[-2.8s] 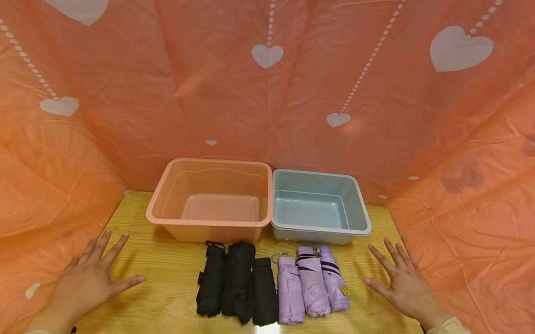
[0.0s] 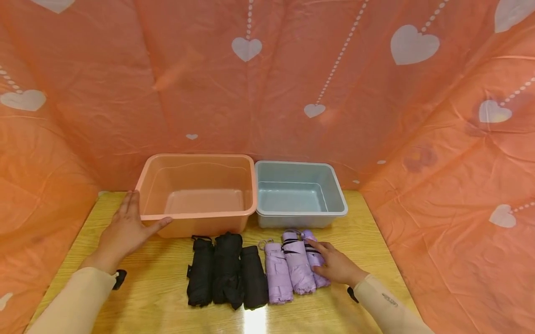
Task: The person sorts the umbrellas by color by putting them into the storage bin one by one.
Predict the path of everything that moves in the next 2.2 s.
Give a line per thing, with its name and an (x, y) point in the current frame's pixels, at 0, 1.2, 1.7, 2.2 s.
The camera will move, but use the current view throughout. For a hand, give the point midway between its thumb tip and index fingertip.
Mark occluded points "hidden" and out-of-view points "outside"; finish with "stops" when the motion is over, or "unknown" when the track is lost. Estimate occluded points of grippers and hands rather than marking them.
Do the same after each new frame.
purple umbrella with black stripes and yellow tag: (316, 260) (335, 268) (340, 242) (312, 192)
right hand: (306, 254) (327, 264) (331, 242) (306, 197)

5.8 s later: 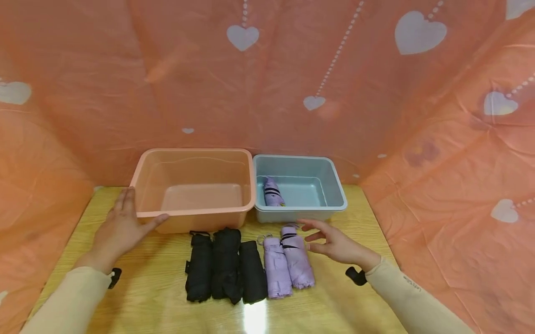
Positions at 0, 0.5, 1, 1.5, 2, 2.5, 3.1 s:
lilac umbrella with black stripes: (298, 258) (298, 258) (298, 257) (297, 258) (298, 257) (307, 259) (317, 196)

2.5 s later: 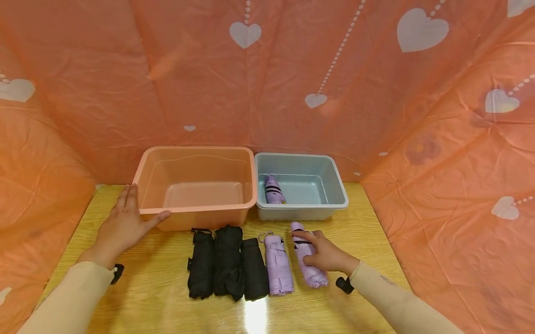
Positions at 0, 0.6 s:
lilac umbrella with black stripes: (308, 256) (319, 194)
right hand: (296, 247) (307, 189)

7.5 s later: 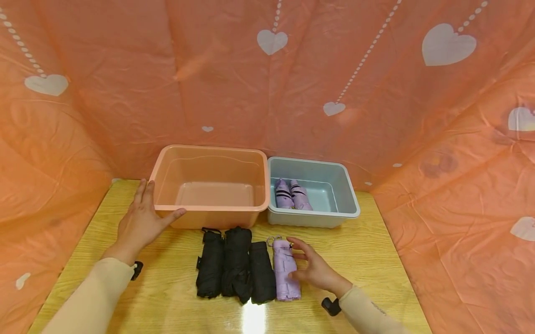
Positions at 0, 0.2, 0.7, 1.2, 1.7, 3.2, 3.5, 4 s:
plain lilac folded umbrella: (286, 270) (286, 270) (286, 270) (287, 271) (286, 271) (304, 269) (318, 261) (336, 204)
right hand: (285, 258) (282, 260) (275, 264) (274, 267) (273, 271) (295, 264) (309, 255) (328, 203)

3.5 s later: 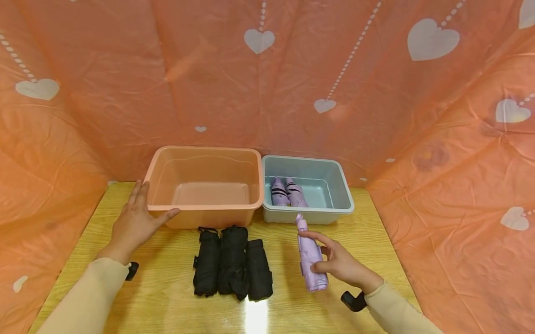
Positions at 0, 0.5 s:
plain lilac folded umbrella: (312, 257) (328, 200)
right hand: (303, 251) (320, 199)

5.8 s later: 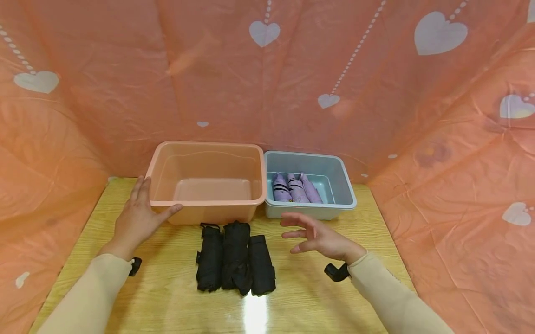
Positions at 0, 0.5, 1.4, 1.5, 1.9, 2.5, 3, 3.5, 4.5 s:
short black folded umbrella: (262, 265) (262, 265) (260, 265) (261, 265) (260, 266) (261, 266) (268, 266) (278, 262) (266, 211)

